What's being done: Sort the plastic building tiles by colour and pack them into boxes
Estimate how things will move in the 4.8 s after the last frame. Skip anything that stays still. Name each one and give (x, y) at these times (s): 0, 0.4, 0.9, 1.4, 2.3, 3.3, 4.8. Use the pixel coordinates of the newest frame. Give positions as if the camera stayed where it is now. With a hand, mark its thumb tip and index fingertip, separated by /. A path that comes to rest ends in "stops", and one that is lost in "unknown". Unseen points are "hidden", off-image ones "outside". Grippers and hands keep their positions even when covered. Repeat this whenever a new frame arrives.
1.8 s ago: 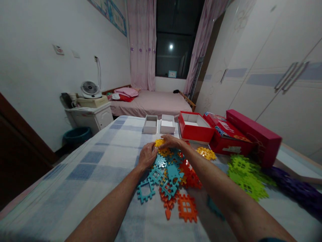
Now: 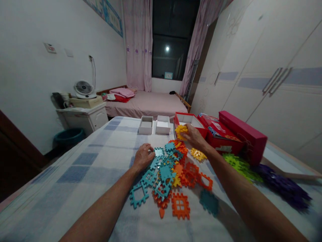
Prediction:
bunch of yellow tiles: (181, 132) (196, 148) (199, 150) (199, 150) (199, 150) (199, 150) hidden
yellow lattice tile: hidden hidden (165, 159) (165, 159) (165, 159) (169, 158) (195, 150)
left hand: (153, 153)/(154, 152) (152, 153)/(154, 153) (151, 150)/(153, 151) (152, 148)/(154, 149) (152, 149)/(155, 148) (161, 157)/(160, 158) (149, 150)/(151, 148)
right hand: (181, 134)/(181, 131) (197, 148)/(193, 142) (173, 160)/(170, 155) (176, 148)/(175, 145) (170, 151)/(171, 151) (172, 159)/(168, 152) (169, 172)/(168, 173)

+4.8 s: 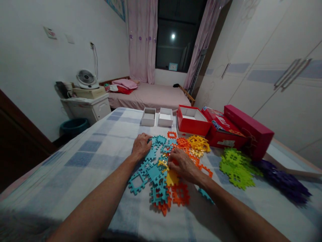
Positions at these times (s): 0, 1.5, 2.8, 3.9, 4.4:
yellow frame tiles: hidden (168, 149) (145, 154) (174, 151) (210, 147)
left hand: (151, 141)/(153, 140) (147, 133)/(150, 131) (140, 132)/(144, 130) (143, 132)/(146, 132) (143, 133)/(146, 132)
right hand: (170, 162)/(169, 163) (168, 151)/(171, 149) (146, 156)/(148, 151) (177, 150)/(177, 149) (210, 145)/(211, 142)

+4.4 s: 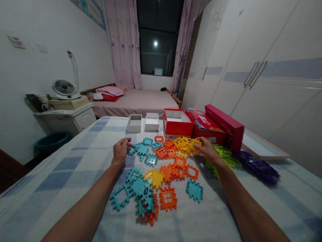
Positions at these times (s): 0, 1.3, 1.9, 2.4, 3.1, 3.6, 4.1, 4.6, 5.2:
solid yellow tile: (156, 178) (151, 177) (149, 176) (174, 146) (193, 160) stops
solid teal square tile: (194, 190) (194, 190) (194, 190) (194, 190) (194, 190) (185, 176) (146, 164) stops
orange frame tile: (191, 172) (191, 172) (191, 172) (191, 172) (191, 172) (191, 172) (191, 172) (201, 172) (177, 169)
right hand: (194, 144)/(195, 141) (154, 187)/(146, 173) (149, 188)/(145, 170) (169, 157)/(172, 144) (196, 199)/(193, 184) (185, 181)/(183, 165) (195, 176)/(194, 167) (204, 179)/(202, 181) (173, 175)/(176, 162)

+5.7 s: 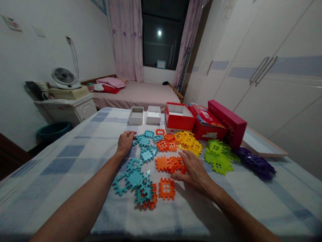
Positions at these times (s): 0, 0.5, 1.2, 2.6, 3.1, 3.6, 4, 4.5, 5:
orange frame tile: (176, 165) (179, 163) (163, 167) (168, 190) (175, 163) (172, 166) (199, 162) (252, 172) (290, 178)
solid orange square tile: (162, 163) (162, 163) (160, 166) (167, 192) (174, 165) (171, 168) (197, 163) (251, 173) (290, 180)
orange four-pane window tile: (167, 189) (167, 189) (167, 189) (167, 195) (174, 167) (170, 169) (194, 165) (247, 174) (289, 181)
right hand: (174, 175)/(178, 156) (179, 171)/(183, 168) (166, 166)/(166, 165) (176, 197)/(169, 185) (179, 165)/(175, 156) (173, 168)/(173, 155) (194, 164)/(195, 150) unknown

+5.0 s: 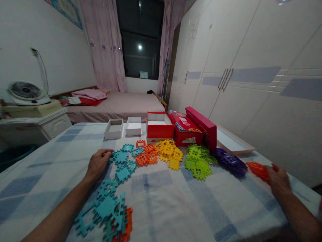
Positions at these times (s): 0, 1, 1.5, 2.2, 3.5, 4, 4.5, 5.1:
bunch of orange lattice tiles: (147, 157) (146, 156) (149, 159) (162, 163) hidden (259, 173) stops
right hand: (263, 163)/(268, 157) (143, 166)/(148, 148) (149, 166)/(149, 156) (161, 162)/(159, 161) unknown

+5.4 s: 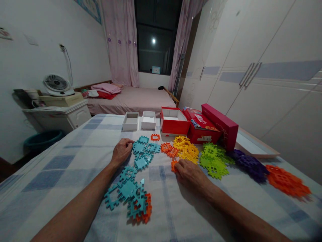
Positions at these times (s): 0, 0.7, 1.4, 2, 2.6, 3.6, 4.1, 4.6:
small bunch of orange tiles: (169, 149) (168, 149) (173, 137) (167, 138) (154, 138) (307, 171) (295, 173) (280, 175)
orange lattice tile: (175, 166) (170, 149) (173, 139) (168, 139) (155, 139) (307, 172) hidden hidden
small orange frame tile: (155, 137) (155, 137) (155, 137) (155, 137) (152, 138) (304, 170) hidden hidden
left hand: (131, 144)/(134, 143) (131, 144)/(134, 144) (131, 144)/(135, 144) (131, 144)/(135, 144) (131, 144)/(135, 144) (132, 145)/(133, 145) (130, 143)/(133, 142) (141, 145)/(140, 141)
right hand: (178, 170)/(177, 171) (169, 146)/(169, 147) (171, 140)/(172, 142) (165, 139)/(164, 135) (150, 136)/(153, 135) (301, 171)/(309, 171) unknown

